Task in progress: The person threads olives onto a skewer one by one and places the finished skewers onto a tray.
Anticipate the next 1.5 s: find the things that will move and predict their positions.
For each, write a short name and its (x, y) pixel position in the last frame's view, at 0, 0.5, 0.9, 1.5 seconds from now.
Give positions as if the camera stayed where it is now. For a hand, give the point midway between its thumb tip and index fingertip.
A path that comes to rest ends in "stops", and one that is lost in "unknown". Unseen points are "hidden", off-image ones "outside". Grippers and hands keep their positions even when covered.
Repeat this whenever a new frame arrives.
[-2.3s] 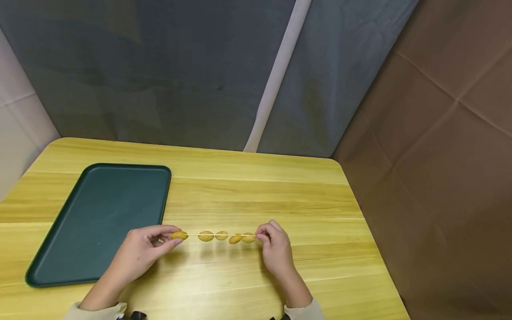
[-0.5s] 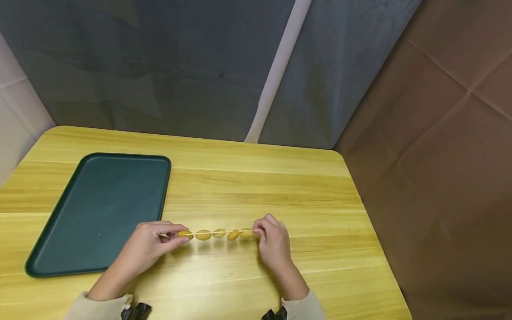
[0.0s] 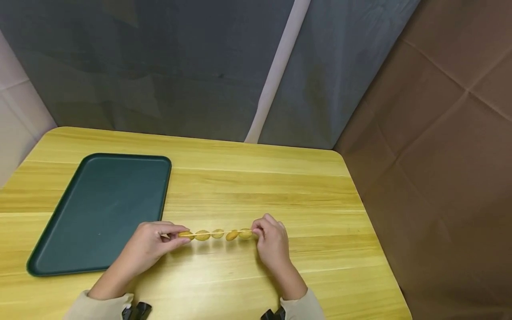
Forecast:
wooden skewer with olives: (224, 233) (222, 232) (220, 232) (202, 222)
yellow olive: (186, 236) (184, 232) (181, 232) (166, 208)
left hand: (180, 237) (177, 233) (174, 230) (144, 220)
right hand: (240, 230) (239, 229) (236, 232) (219, 231)

